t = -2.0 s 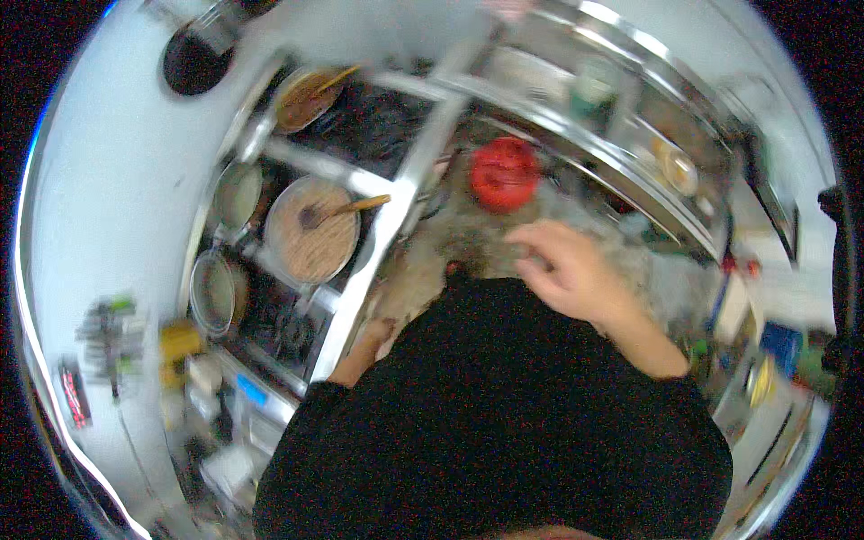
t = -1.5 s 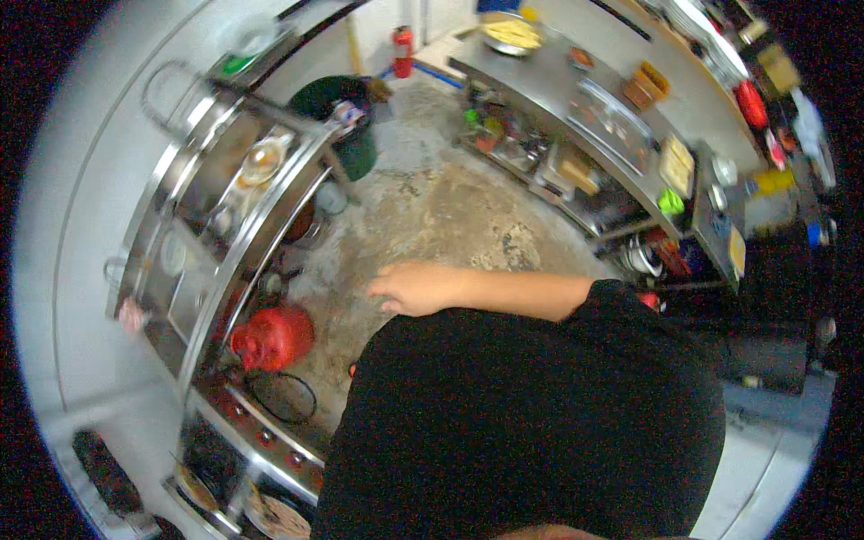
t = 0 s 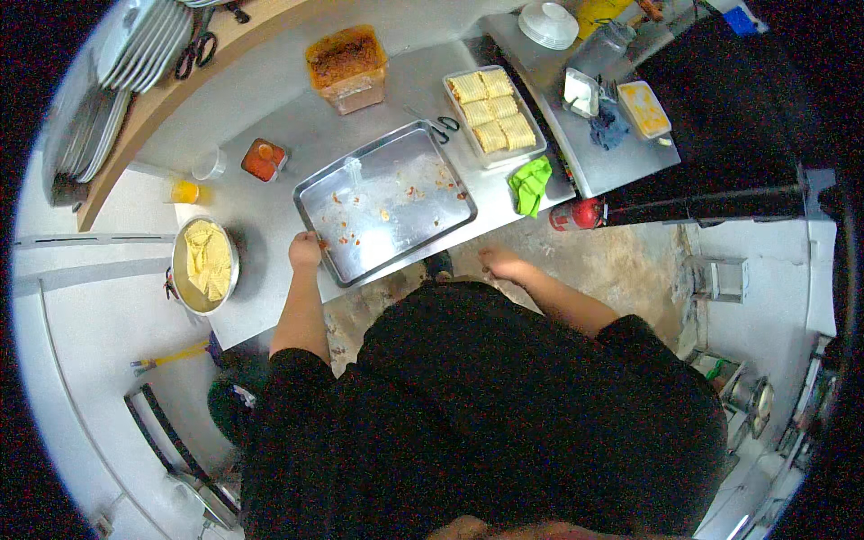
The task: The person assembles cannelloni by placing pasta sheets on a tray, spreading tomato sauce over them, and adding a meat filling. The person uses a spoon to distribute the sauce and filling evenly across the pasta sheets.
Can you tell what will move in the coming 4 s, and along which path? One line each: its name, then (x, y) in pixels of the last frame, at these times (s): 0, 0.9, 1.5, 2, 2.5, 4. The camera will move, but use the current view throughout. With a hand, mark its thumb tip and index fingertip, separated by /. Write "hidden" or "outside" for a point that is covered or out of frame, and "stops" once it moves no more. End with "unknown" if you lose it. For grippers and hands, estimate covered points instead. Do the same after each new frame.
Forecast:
rectangular metal baking tray: (385, 200) (368, 183) (354, 188) (368, 183) stops
round steel bowl of pasta: (204, 265) (204, 265) (210, 261) (229, 276) (240, 272) (240, 272)
left hand: (313, 231)/(313, 238) (383, 283)/(385, 282) (228, 294)/(237, 300) (238, 311)/(232, 314) (229, 255)/(231, 253) (360, 254)/(359, 244)
right hand: (474, 262)/(475, 258) (438, 153)/(440, 136) (423, 230)/(411, 208) (416, 283)/(418, 255) (395, 274)/(389, 252) (451, 204)/(452, 203)

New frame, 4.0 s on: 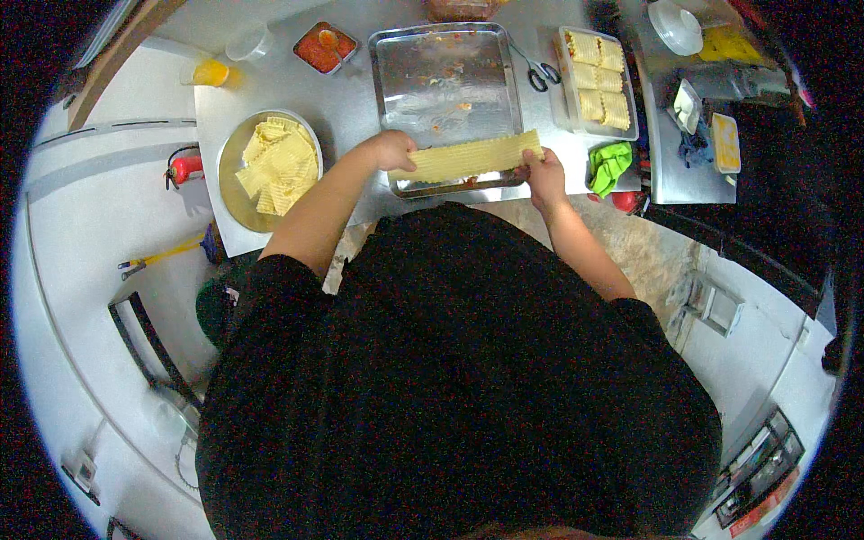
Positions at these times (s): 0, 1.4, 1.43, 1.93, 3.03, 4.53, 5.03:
ridged pasta sheet: hidden hidden hidden (243, 179) (440, 123) (455, 119) (455, 119)
left hand: (412, 173)/(411, 161) (318, 135)/(306, 136) (317, 135)/(307, 137) (230, 168)/(235, 167) (374, 105)/(378, 104) (314, 161)/(305, 158) (284, 155)/(281, 163)
right hand: (525, 150)/(524, 148) (492, 178)/(494, 159) (490, 177)/(491, 158) (439, 164)/(436, 146) (476, 119)/(475, 115) (492, 135)/(491, 119) (434, 141)/(430, 123)

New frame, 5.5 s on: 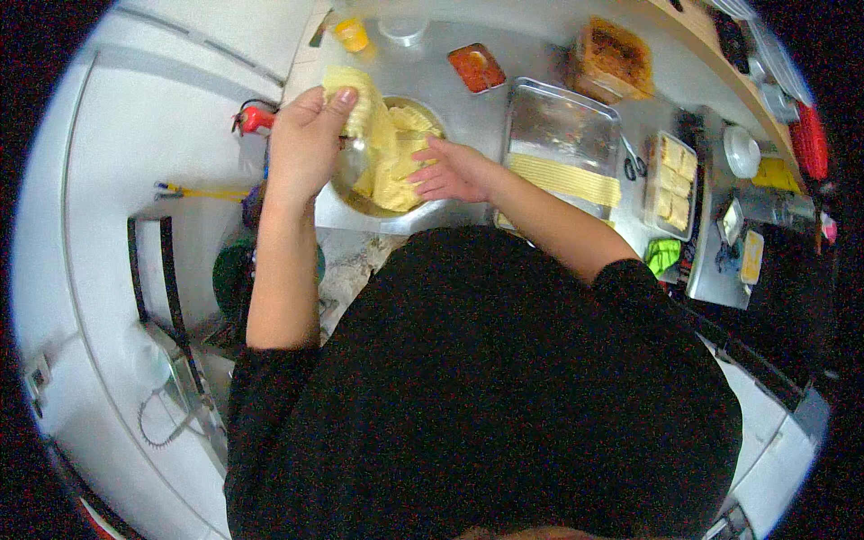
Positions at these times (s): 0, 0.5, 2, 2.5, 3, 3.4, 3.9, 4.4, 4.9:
ridged pasta sheet: (374, 128) (544, 117) (558, 153) (566, 149) stops
ridged pasta sheet: hidden hidden hidden hidden (396, 150) (390, 140) (376, 150) (369, 163) (373, 140)
left hand: (353, 90)/(360, 103) (586, 79)/(579, 93) (541, 189)/(543, 153) (525, 170)/(527, 144) (418, 158)/(396, 158) (396, 140)/(394, 144) (368, 143)/(368, 142) (372, 154)/(373, 151) (364, 121)/(362, 105)
right hand: (426, 137)/(411, 159) (537, 133)/(510, 137) (549, 191)/(555, 159) (563, 182)/(568, 151) (559, 188)/(563, 162) (483, 172)/(480, 153) (383, 174)/(381, 158) (385, 163)/(380, 160) (368, 135)/(367, 131)

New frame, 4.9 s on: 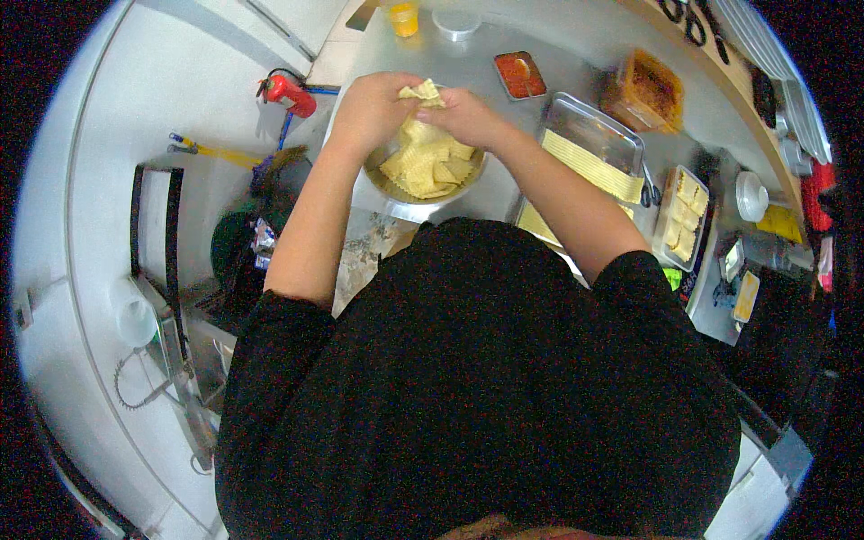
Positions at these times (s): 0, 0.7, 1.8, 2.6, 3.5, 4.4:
round steel bowl of pasta: (425, 151) (425, 151) (425, 151) (422, 140) (403, 105) (403, 105)
ridged pasta sheet: (423, 121) (546, 104) (597, 140) stops
left hand: (414, 102)/(413, 86) (538, 53)/(524, 56) (567, 168)/(566, 142) (436, 201)/(444, 193) (459, 179)/(464, 181) (490, 103)/(484, 107)
right hand: (411, 118)/(409, 114) (537, 161)/(523, 149) (581, 169)/(591, 149) (610, 221)/(617, 202) (577, 297)/(589, 284) (609, 330)/(617, 319)

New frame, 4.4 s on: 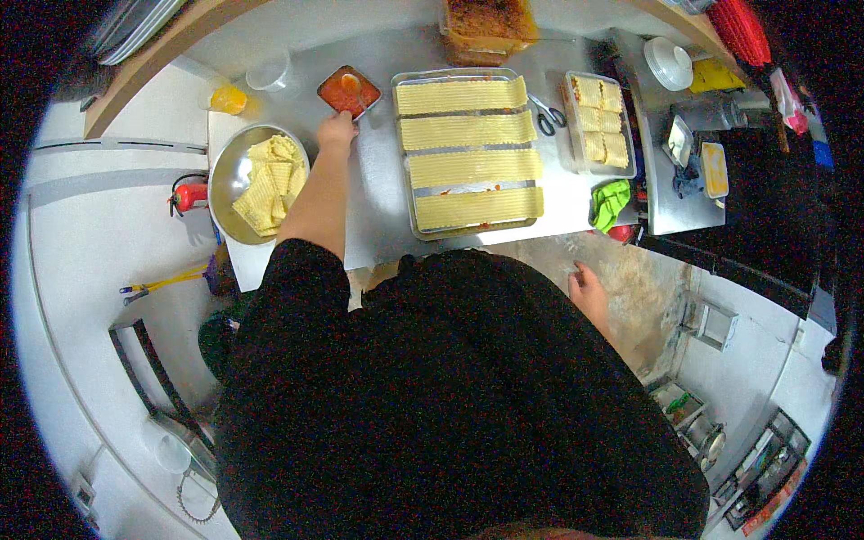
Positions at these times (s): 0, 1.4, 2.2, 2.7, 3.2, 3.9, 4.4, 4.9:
small square tomato sauce container: (348, 93) (378, 131) (385, 107) (367, 121) (389, 118) (396, 123) (394, 128) (365, 140)
metal spoon: (358, 94) (425, 135) (459, 97) (455, 105) (425, 118) (433, 135) (445, 136) (459, 134)
left hand: (351, 118)/(349, 124) (377, 167)/(379, 175) (378, 145)/(378, 154) (359, 165)/(359, 172) (382, 156)/(381, 168) (385, 160)/(383, 170) (385, 161)/(383, 170) (357, 174)/(356, 185)
right hand: (570, 278)/(576, 262) (431, 151)/(432, 144) (502, 104)/(490, 100) (466, 120)/(465, 117) (459, 134)/(454, 130) (464, 156)/(456, 149) (493, 134)/(478, 134) (479, 142)/(475, 142)

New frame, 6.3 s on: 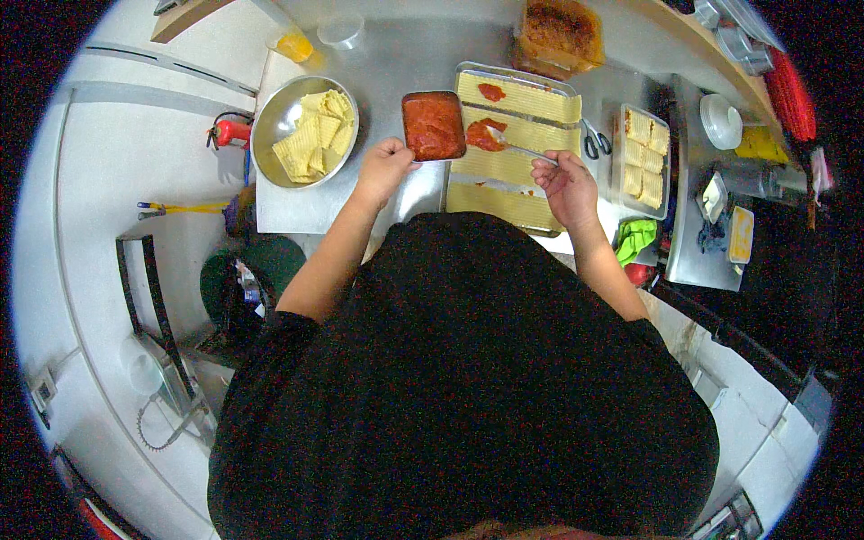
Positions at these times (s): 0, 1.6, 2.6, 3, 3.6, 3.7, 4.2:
small square tomato sauce container: (433, 126) (454, 142) (459, 142) (434, 138) (408, 143) (408, 144) (422, 165)
metal spoon: (513, 146) (483, 159) (483, 157) (511, 176) (504, 212) (505, 212) (473, 186)
left hand: (409, 153)/(408, 158) (426, 162)/(419, 169) (428, 160)/(421, 165) (406, 161)/(402, 166) (378, 162)/(370, 168) (377, 162)/(369, 166) (397, 174)/(398, 178)
right hand: (560, 155)/(547, 154) (526, 165)/(514, 161) (530, 161)/(514, 161) (554, 183)/(540, 182) (511, 246)/(512, 236) (509, 247)/(511, 236) (489, 236)/(488, 223)

